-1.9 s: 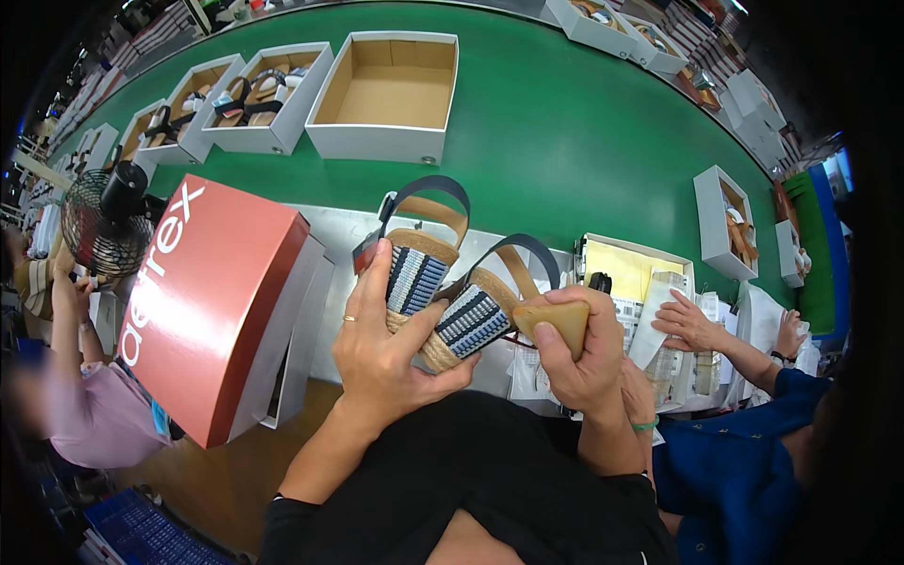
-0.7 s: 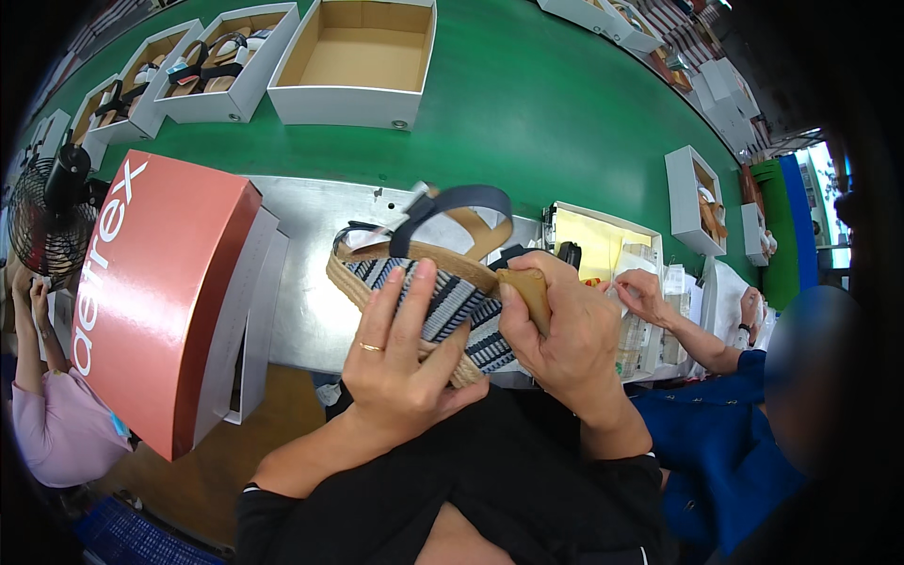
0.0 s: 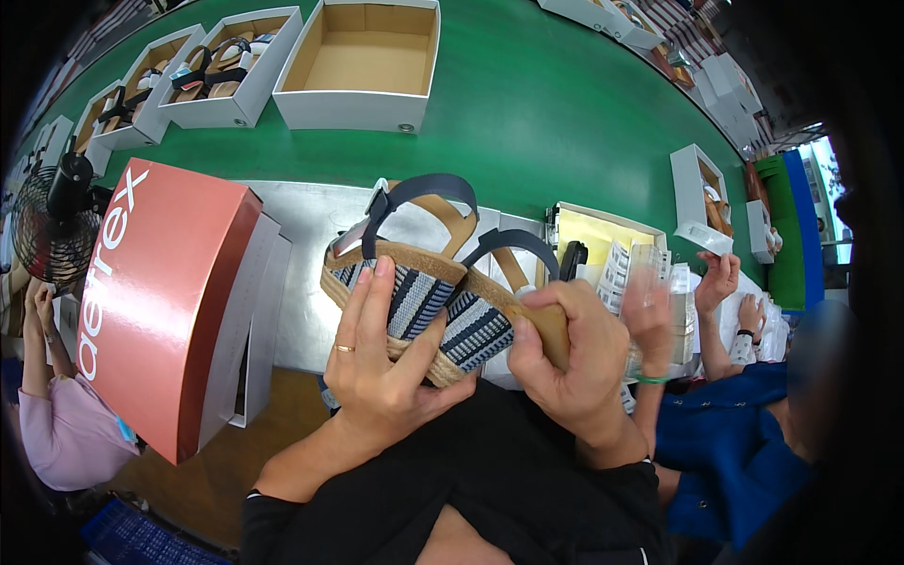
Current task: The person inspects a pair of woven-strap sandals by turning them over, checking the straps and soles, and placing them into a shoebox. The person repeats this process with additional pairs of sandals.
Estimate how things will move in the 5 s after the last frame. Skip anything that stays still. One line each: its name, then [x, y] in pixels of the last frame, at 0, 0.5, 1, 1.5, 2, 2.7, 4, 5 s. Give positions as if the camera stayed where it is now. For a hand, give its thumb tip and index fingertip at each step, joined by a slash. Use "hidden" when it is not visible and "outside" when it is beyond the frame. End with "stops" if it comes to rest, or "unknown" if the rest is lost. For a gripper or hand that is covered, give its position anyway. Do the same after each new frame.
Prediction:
striped wedge sandal with orange hang tag: [405, 287] [402, 291] [392, 285] [361, 254] [319, 248] [349, 333] [368, 304] [373, 304]
striped wedge sandal with navy strap: [479, 325] [475, 331] [472, 334] [428, 312] [395, 236] stops
tan rubber cleaning block: [547, 331] [540, 324] [572, 250] [548, 256] [447, 345] [444, 291] [443, 208] [470, 311]
left hand: [459, 354]/[440, 313] [455, 361]/[440, 320] [449, 365]/[433, 318] [426, 349]/[388, 291] [339, 267]/[275, 220] [346, 312]/[321, 231] [373, 347]/[385, 316] [414, 332]/[374, 283]
right hand: [515, 322]/[528, 297] [511, 323]/[522, 293] [572, 236]/[590, 195] [562, 241]/[566, 199] [442, 344]/[443, 317] [402, 288]/[439, 253] [409, 199]/[424, 159] [439, 314]/[447, 286]

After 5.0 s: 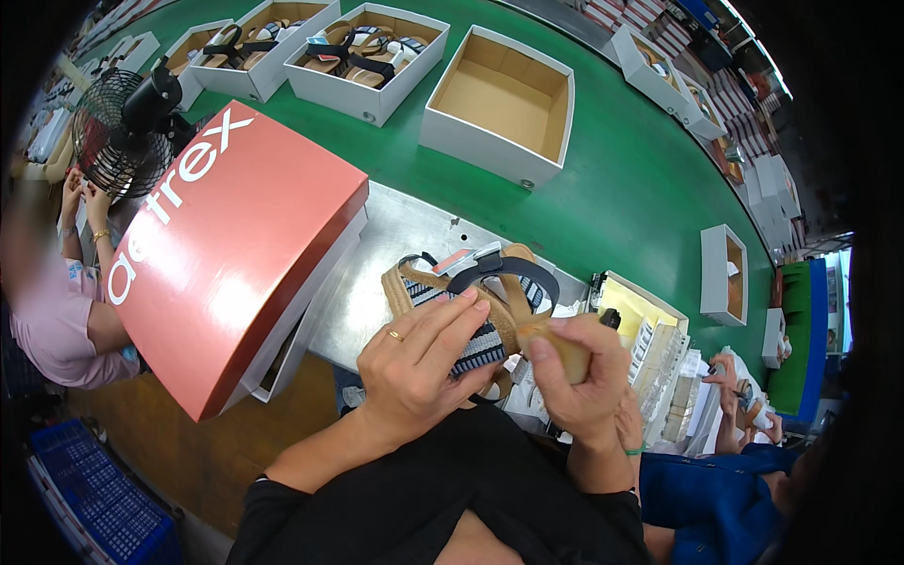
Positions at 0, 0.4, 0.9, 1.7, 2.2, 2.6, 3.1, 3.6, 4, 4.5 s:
striped wedge sandal with orange hang tag: [463, 322] [462, 325] [459, 324] [465, 321] [465, 328] [470, 328] [455, 302] [448, 259] [442, 336] [465, 301]
tan rubber cleaning block: [557, 347] [529, 316] [527, 322] [559, 365] [550, 359] [563, 371] [581, 330] [549, 335] stops
left hand: [486, 356]/[479, 304] [487, 371]/[491, 322] [484, 376]/[504, 326] [490, 378]/[506, 326] [497, 390]/[513, 344] [497, 387]/[509, 343] [480, 329]/[441, 273] [431, 298]/[396, 233] [400, 300]/[385, 233] [438, 331]/[397, 252]
right hand: [529, 344]/[550, 323] [507, 301]/[524, 280] [506, 318]/[524, 299] [533, 357]/[547, 350] [529, 347]/[540, 340] [532, 363]/[544, 360] [569, 327]/[586, 306] [559, 310]/[569, 287] [510, 261]/[486, 243] [535, 262]/[517, 247]

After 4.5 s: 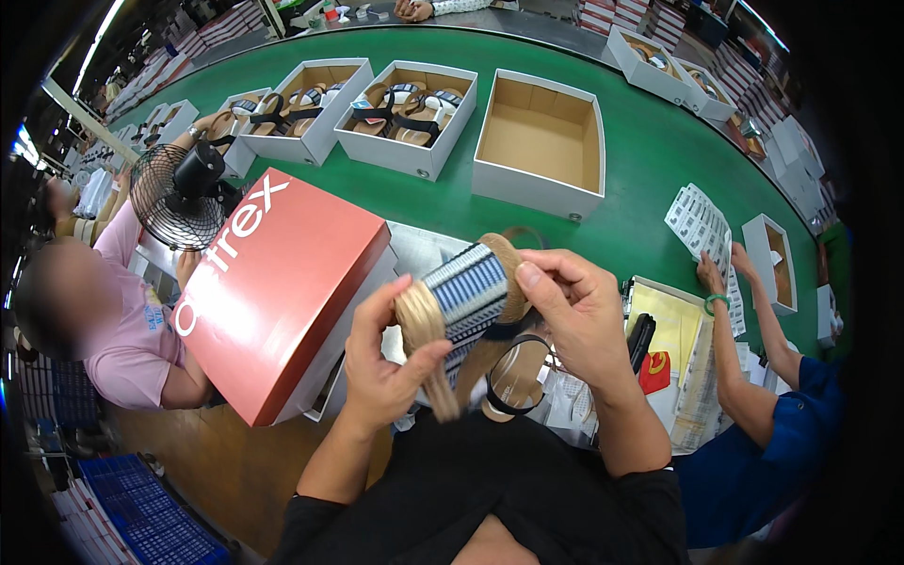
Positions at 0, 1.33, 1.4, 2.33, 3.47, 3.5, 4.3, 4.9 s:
striped wedge sandal with orange hang tag: [463, 314] [478, 295] [480, 295] [475, 305] [451, 379] [452, 379] [459, 375] [465, 384]
left hand: [445, 344]/[402, 279] [481, 342]/[413, 271] [483, 346]/[414, 271] [471, 357]/[410, 274] [421, 362]/[420, 282] [421, 363]/[422, 286] [427, 339]/[435, 282] [452, 365]/[449, 282]
right hand: [518, 269]/[505, 260] [574, 342]/[574, 332] [558, 331]/[557, 318] [544, 337]/[533, 339] [475, 339]/[470, 297] [475, 342]/[470, 300] [478, 331]/[473, 298] [475, 353]/[466, 305]

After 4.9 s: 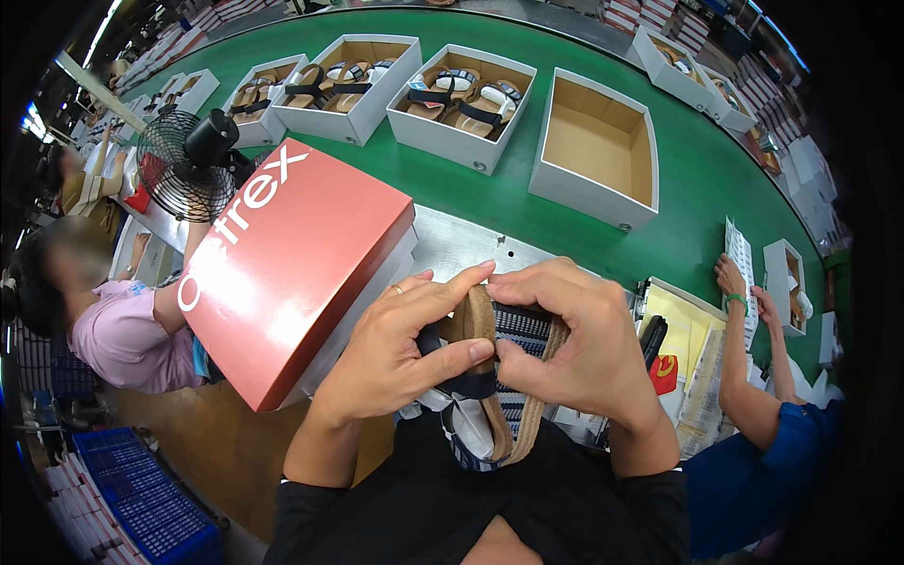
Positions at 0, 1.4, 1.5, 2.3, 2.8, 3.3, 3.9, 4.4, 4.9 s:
striped wedge sandal with orange hang tag: [497, 374] [480, 350] [480, 349] [491, 349] [488, 350] [477, 347] [467, 324] [461, 288] [457, 232]
left hand: [485, 354]/[486, 267] [443, 327]/[448, 261] [448, 325]/[452, 258] [463, 320]/[484, 262] [464, 318]/[481, 261] [453, 289]/[477, 266] [466, 365]/[460, 234] [439, 351]/[453, 310] [530, 350]/[516, 263]
right hand: [510, 343]/[505, 292] [507, 338]/[512, 276] [509, 340]/[517, 276] [525, 344]/[526, 285] [528, 338]/[522, 285] [517, 346]/[513, 288] [505, 366]/[521, 274] [528, 398]/[538, 360] [573, 300]/[559, 283]

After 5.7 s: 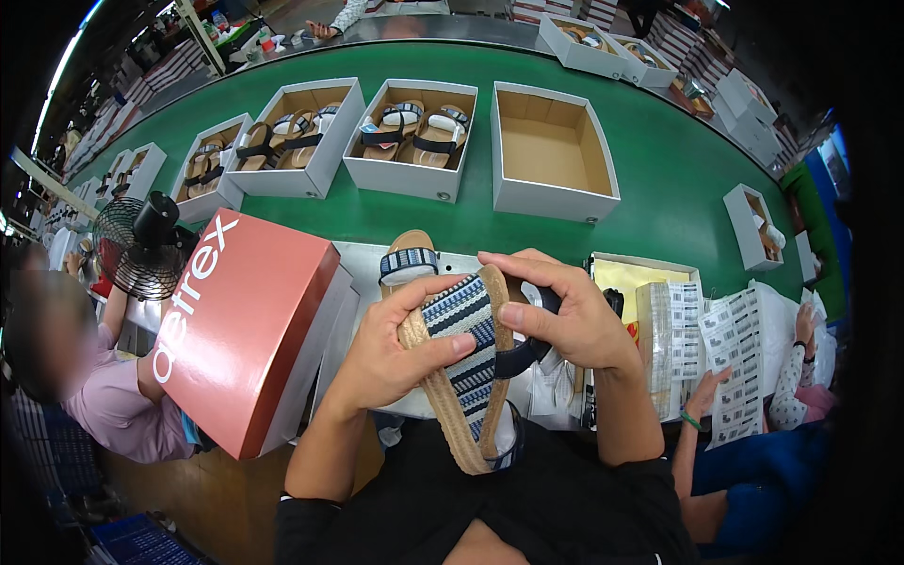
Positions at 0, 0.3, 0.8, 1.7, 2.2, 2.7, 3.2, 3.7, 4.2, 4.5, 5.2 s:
striped wedge sandal with navy strap: [470, 360] [470, 359] [470, 358] [499, 276] [477, 331] [471, 321] [493, 253] [460, 270] [454, 273] [412, 283] [381, 264]
left hand: [468, 338]/[465, 281] [471, 338]/[469, 285] [471, 358]/[467, 291] [497, 335]/[489, 285] [457, 298]/[462, 242] [449, 306]/[451, 250] [437, 343]/[429, 318] [440, 323]/[445, 308] [435, 326]/[437, 305] [430, 298]/[403, 252] [395, 279]/[369, 227]
right hand: [502, 317]/[483, 259] [507, 311]/[482, 263] [501, 307]/[478, 273] [497, 326]/[539, 280] [517, 315]/[526, 265] [522, 314]/[526, 258] [516, 294]/[544, 239] [500, 309]/[521, 263] [495, 310]/[517, 266] [456, 337]/[463, 299] [440, 280]/[443, 253]

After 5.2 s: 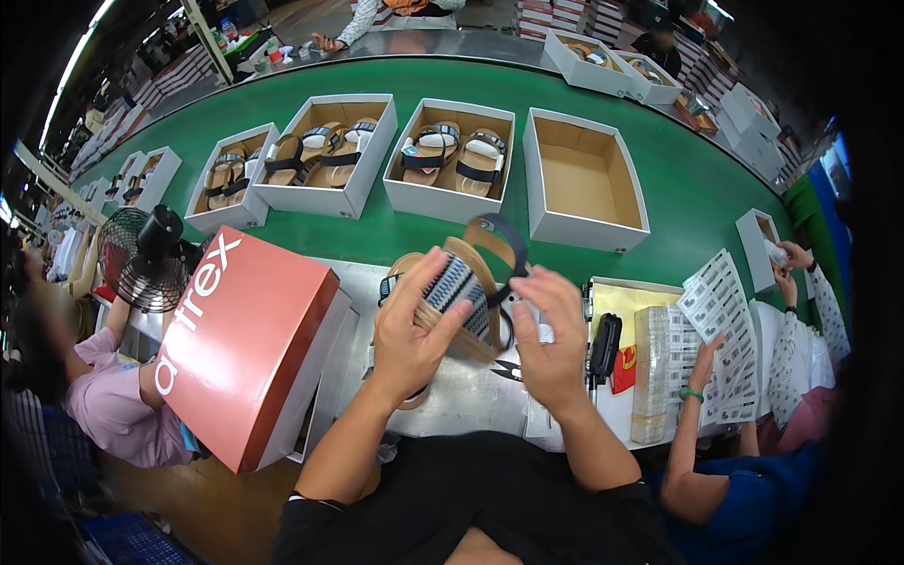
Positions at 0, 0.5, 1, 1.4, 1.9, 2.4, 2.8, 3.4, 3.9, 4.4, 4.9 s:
striped wedge sandal with navy strap: [463, 294] [466, 379] [456, 380] [453, 375] [442, 380] [427, 350] [455, 323] [446, 322] stops
left hand: [464, 307]/[440, 254] [465, 374]/[468, 316] [454, 377]/[459, 317] [453, 374]/[461, 312] [439, 379]/[447, 317] [400, 331]/[391, 270] [451, 343]/[443, 291] [444, 348]/[435, 293] [441, 346]/[430, 290] [437, 344]/[428, 287] [433, 346]/[426, 291]
right hand: [512, 308]/[516, 283] [494, 346]/[495, 334] [491, 344]/[484, 340] [486, 344]/[507, 287] [472, 347]/[458, 296] [620, 303]/[613, 269] [523, 415]/[529, 407] [511, 399]/[518, 396] [511, 397]/[517, 396] [515, 394]/[519, 397] [478, 339]/[486, 331]

